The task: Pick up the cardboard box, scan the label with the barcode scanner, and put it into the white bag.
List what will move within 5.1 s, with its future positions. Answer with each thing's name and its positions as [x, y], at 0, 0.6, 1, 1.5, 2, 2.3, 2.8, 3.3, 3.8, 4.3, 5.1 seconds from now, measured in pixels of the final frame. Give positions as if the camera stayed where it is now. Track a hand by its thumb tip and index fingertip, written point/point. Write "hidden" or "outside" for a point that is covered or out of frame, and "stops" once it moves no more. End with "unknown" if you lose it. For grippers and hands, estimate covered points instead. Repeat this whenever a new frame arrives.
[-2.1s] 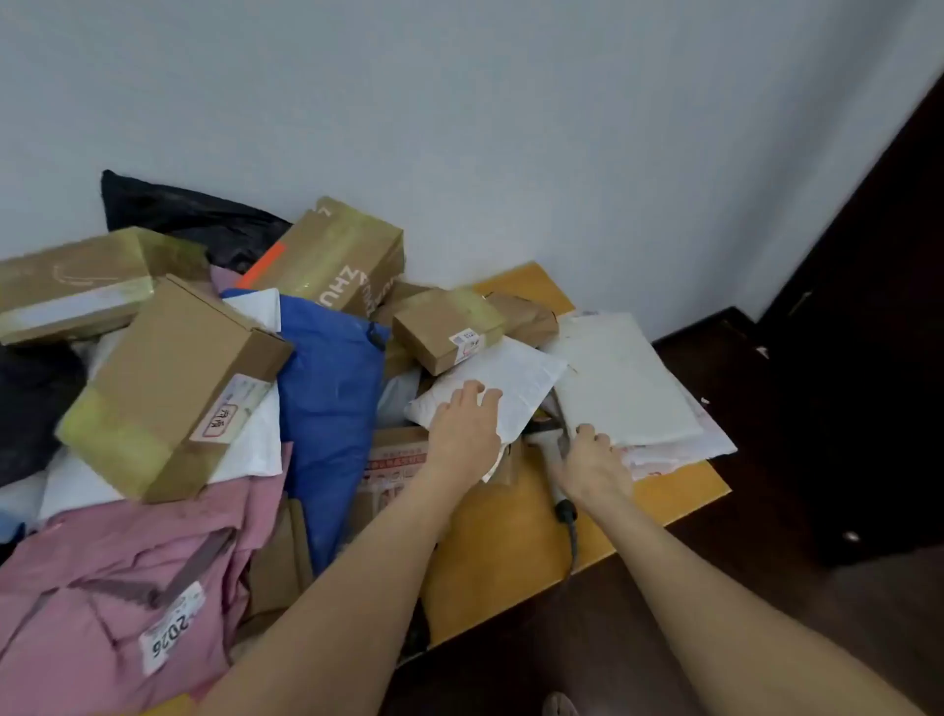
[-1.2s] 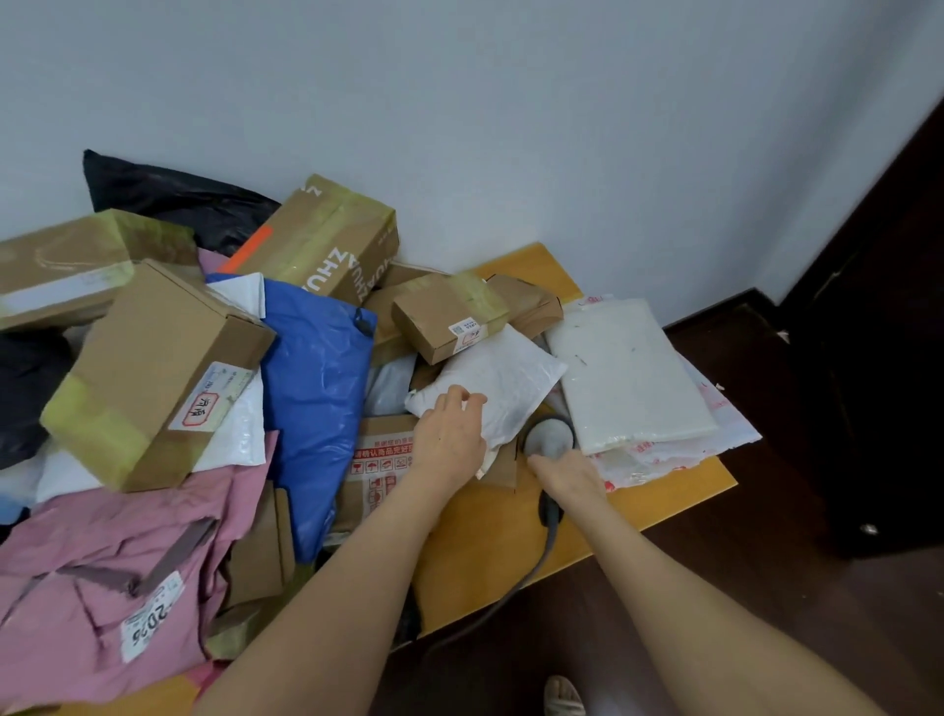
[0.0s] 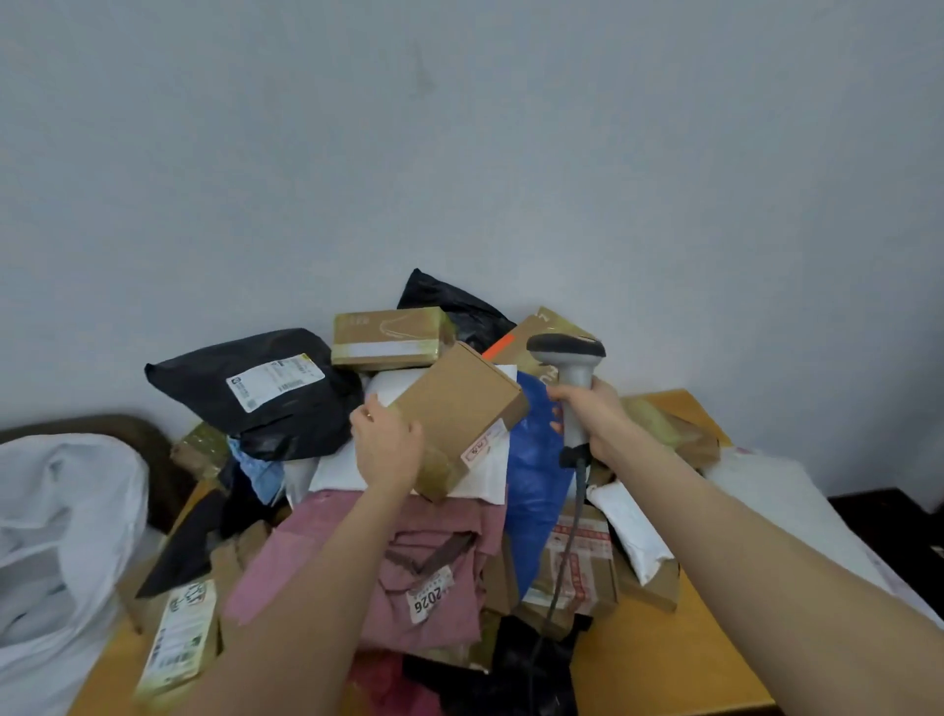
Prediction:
gray barcode scanner: [572, 384] [554, 379] [569, 397] [551, 459] [554, 451] [533, 450] [530, 454] [544, 502] [523, 666] outside outside
wide cardboard box with yellow tape on one end: [454, 413] [442, 397] [445, 351] [469, 455] [449, 435] [438, 438] [440, 439] [423, 470] [393, 532] [345, 528] [309, 511]
left hand: [410, 424]/[370, 397] [385, 426]/[369, 412] [426, 410]/[387, 345] [418, 456]/[399, 449] [414, 453]/[409, 462] [412, 467]/[409, 484] [369, 444]/[368, 454] [358, 510]/[359, 510] [317, 601]/[315, 583] [246, 615]/[244, 588] [205, 602]/[204, 574]
right hand: [546, 393]/[554, 388] [526, 371]/[531, 379] [537, 369]/[543, 387] [523, 440]/[530, 451] [527, 434]/[539, 434] [502, 442]/[509, 445] [500, 442]/[510, 442] [505, 484]/[516, 483] [472, 661]/[480, 670] outside outside

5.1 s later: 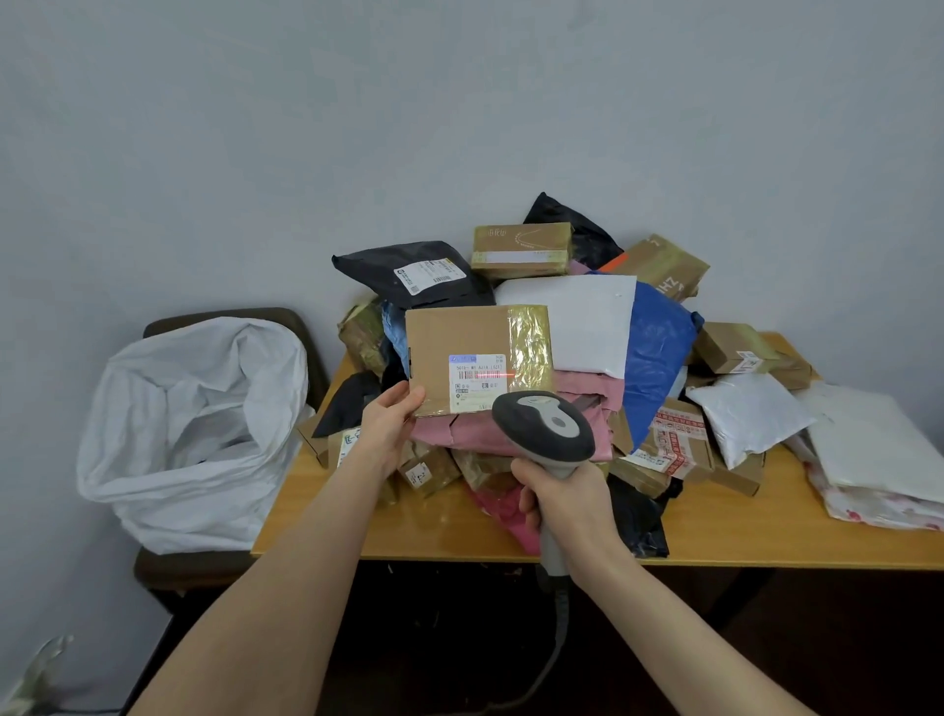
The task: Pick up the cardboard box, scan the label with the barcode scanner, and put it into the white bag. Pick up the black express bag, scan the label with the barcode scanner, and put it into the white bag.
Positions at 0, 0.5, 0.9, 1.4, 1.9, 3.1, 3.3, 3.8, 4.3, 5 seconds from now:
gray barcode scanner: [549, 462] [501, 447] [461, 441] [409, 432] [280, 361] [245, 388] [254, 394] [256, 390] [271, 382] [418, 304]
wide cardboard box with yellow tape on one end: [478, 359] [449, 351] [422, 352] [387, 352] [266, 347] [246, 454] [254, 450] [242, 437] [233, 442] [233, 442]
left hand: [425, 394]/[411, 387] [395, 385]/[386, 379] [370, 386]/[362, 381] [335, 388]/[334, 384] [225, 378]/[221, 384] [229, 458]/[211, 455] [235, 461]/[217, 442] [232, 435]/[228, 420] [249, 390]/[244, 365] [380, 293]/[366, 291]
right hand: [515, 469]/[521, 496] [466, 450]/[470, 473] [430, 448]/[431, 471] [379, 438]/[381, 456] [256, 368]/[254, 375] [233, 391]/[233, 394] [242, 397]/[242, 401] [244, 392]/[243, 395] [252, 382]/[254, 388] [402, 297]/[400, 306]

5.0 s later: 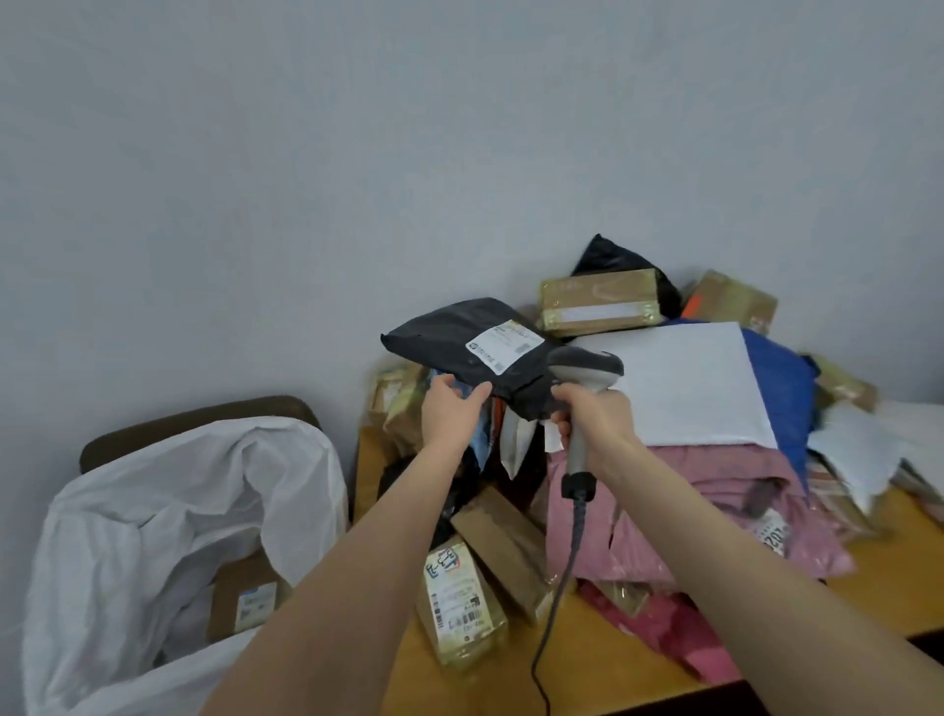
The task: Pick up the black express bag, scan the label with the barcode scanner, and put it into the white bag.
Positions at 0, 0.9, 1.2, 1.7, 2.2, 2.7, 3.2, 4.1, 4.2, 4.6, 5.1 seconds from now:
gray barcode scanner: [583, 402] [578, 384] [578, 385] [569, 380] [543, 397] [509, 461] [476, 489] [243, 491] [224, 501] [225, 528] [242, 542]
black express bag with white label: [484, 351] [493, 383] [510, 389] [511, 399] [507, 414] [434, 430] [393, 466] [167, 537] [178, 557] [208, 600] [231, 611]
left hand: [486, 381]/[452, 376] [444, 384]/[370, 380] [492, 373]/[448, 368] [452, 407]/[456, 399] [462, 408]/[450, 412] [380, 444]/[365, 451] [345, 472]/[331, 477] [103, 532]/[102, 535] [117, 543]/[117, 546] [173, 615]/[138, 571] [191, 599]/[178, 570]
right hand: [552, 393]/[556, 407] [549, 380]/[560, 379] [550, 381]/[559, 378] [539, 379]/[544, 374] [514, 392]/[520, 392] [476, 464]/[483, 483] [443, 499]/[450, 517] [220, 495]/[219, 501] [203, 507]/[202, 513] [205, 536]/[204, 539] [221, 548]/[221, 553]

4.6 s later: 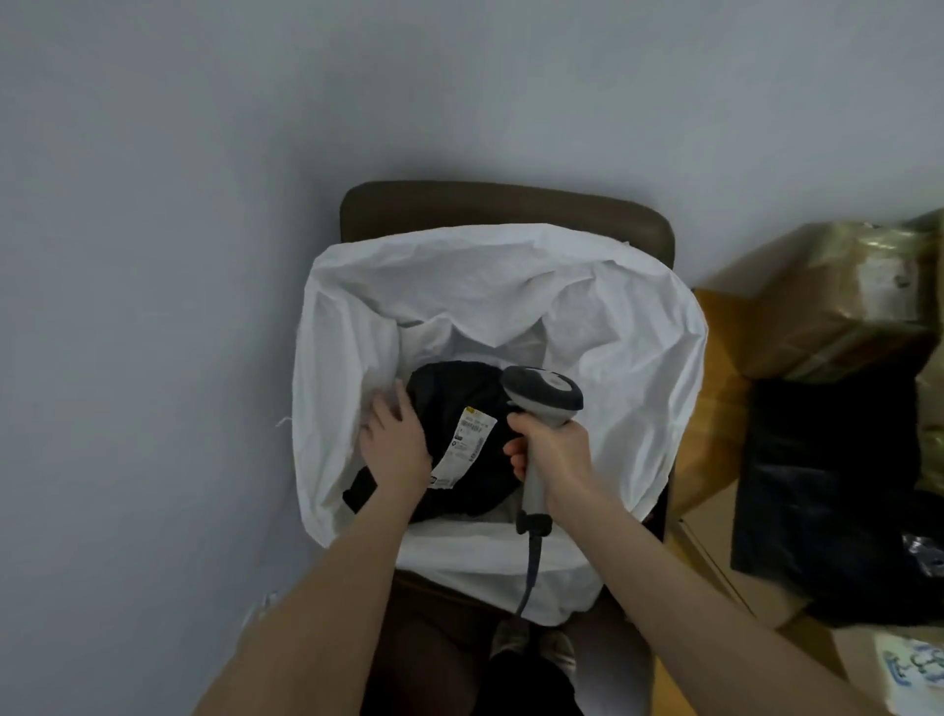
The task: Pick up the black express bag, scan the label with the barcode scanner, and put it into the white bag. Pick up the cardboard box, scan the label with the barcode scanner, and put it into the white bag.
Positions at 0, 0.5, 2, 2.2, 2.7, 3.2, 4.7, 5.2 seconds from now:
gray barcode scanner: [540, 425] [530, 427] outside outside hidden hidden hidden hidden
black express bag with white label: [450, 440] [463, 450] [438, 418] stops
left hand: [427, 460]/[394, 392] [436, 435]/[424, 394] [803, 569]/[816, 471] outside outside outside unknown
right hand: [509, 423]/[510, 430] [502, 421]/[501, 427] outside outside unknown

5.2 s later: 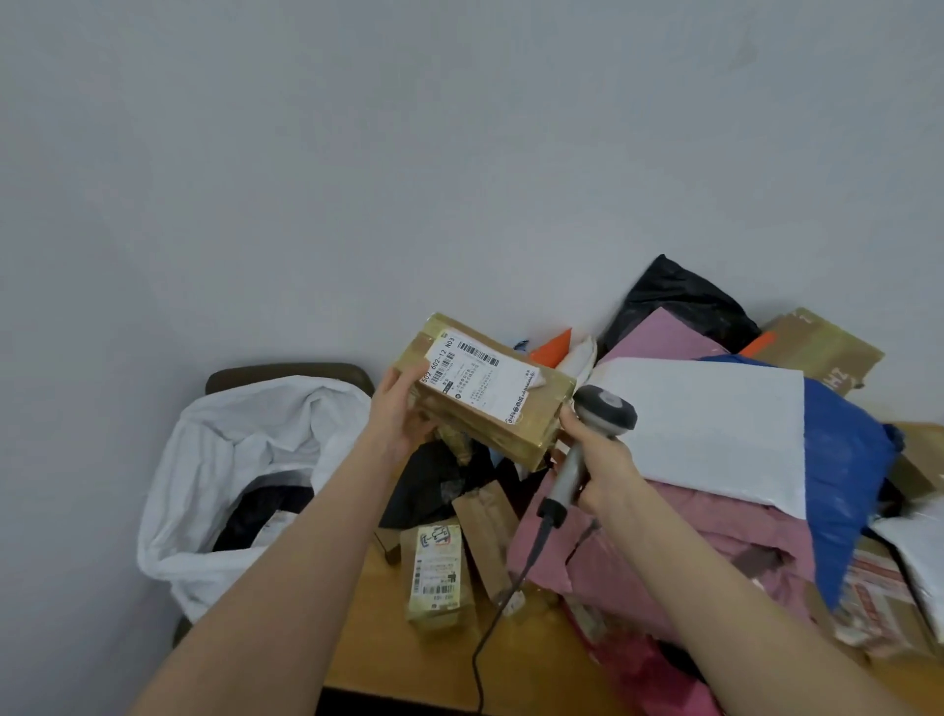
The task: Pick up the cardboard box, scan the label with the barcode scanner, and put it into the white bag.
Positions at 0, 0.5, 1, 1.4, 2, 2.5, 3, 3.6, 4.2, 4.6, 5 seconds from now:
gray barcode scanner: [587, 443] [551, 457] [481, 491] [465, 511] [461, 500] [328, 431] [259, 434] [261, 474] [264, 479] [259, 467] [278, 479]
narrow taped cardboard box with white stripe: [484, 388] [454, 416] [424, 447] [422, 462] [413, 470] [281, 457] [252, 496] [231, 522] stops
left hand: [434, 366]/[429, 364] [432, 406]/[432, 418] [410, 470]/[385, 434] [410, 484]/[384, 464] [406, 489]/[376, 472] [268, 463]/[238, 461] [247, 482]/[224, 474] [235, 532]/[246, 496] [237, 531]/[240, 506] [238, 488]/[243, 467] [268, 471]/[278, 440]
right hand: [553, 405]/[557, 419] [505, 442]/[520, 443] [445, 489]/[450, 506] [430, 511]/[433, 526] [424, 497]/[428, 507] [300, 421]/[303, 428] [245, 433]/[242, 438] [247, 476]/[245, 478] [249, 482]/[248, 483] [242, 466]/[240, 469] [259, 471]/[261, 479]

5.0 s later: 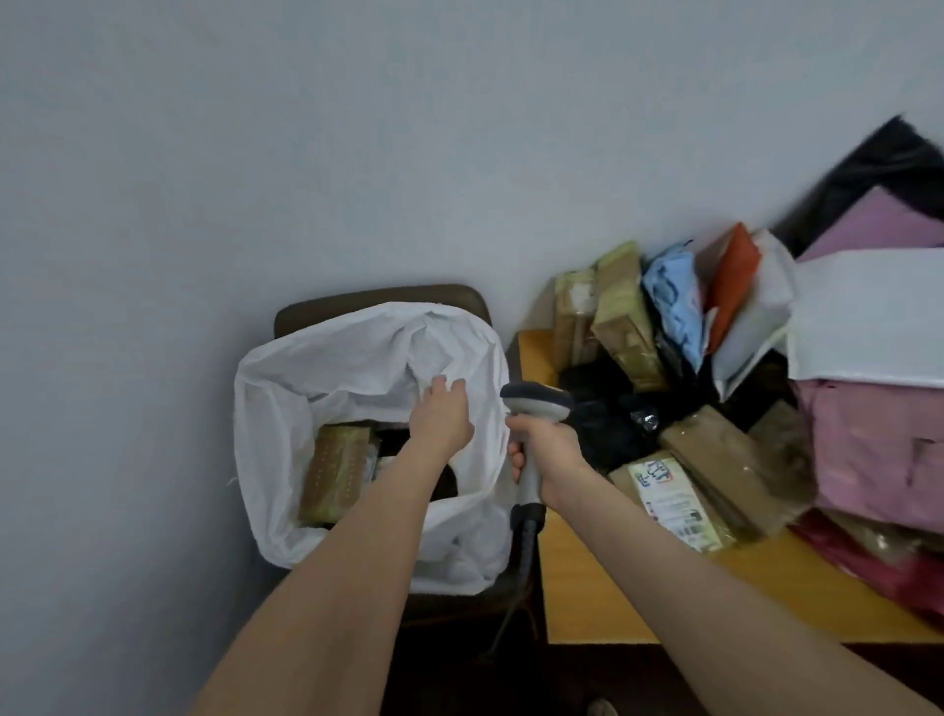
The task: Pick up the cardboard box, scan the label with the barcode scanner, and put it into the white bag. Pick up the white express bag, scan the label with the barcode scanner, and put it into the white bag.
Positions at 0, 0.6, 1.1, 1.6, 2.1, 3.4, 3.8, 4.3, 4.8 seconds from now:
gray barcode scanner: [533, 431] [916, 383] outside outside outside outside outside outside outside
white bubble mailer: [870, 317] [870, 317] [870, 317] [879, 321] [891, 295] [732, 279] [655, 320] [610, 340] [608, 357]
left hand: [464, 418]/[459, 379] [761, 361]/[742, 314] outside/[932, 305] outside outside [856, 240]/[820, 254] [729, 317]/[717, 317] [685, 397]/[672, 390] [684, 422]/[669, 411]
right hand: [503, 423]/[505, 432] [869, 368]/[891, 380] outside outside outside outside outside outside [929, 413]/outside

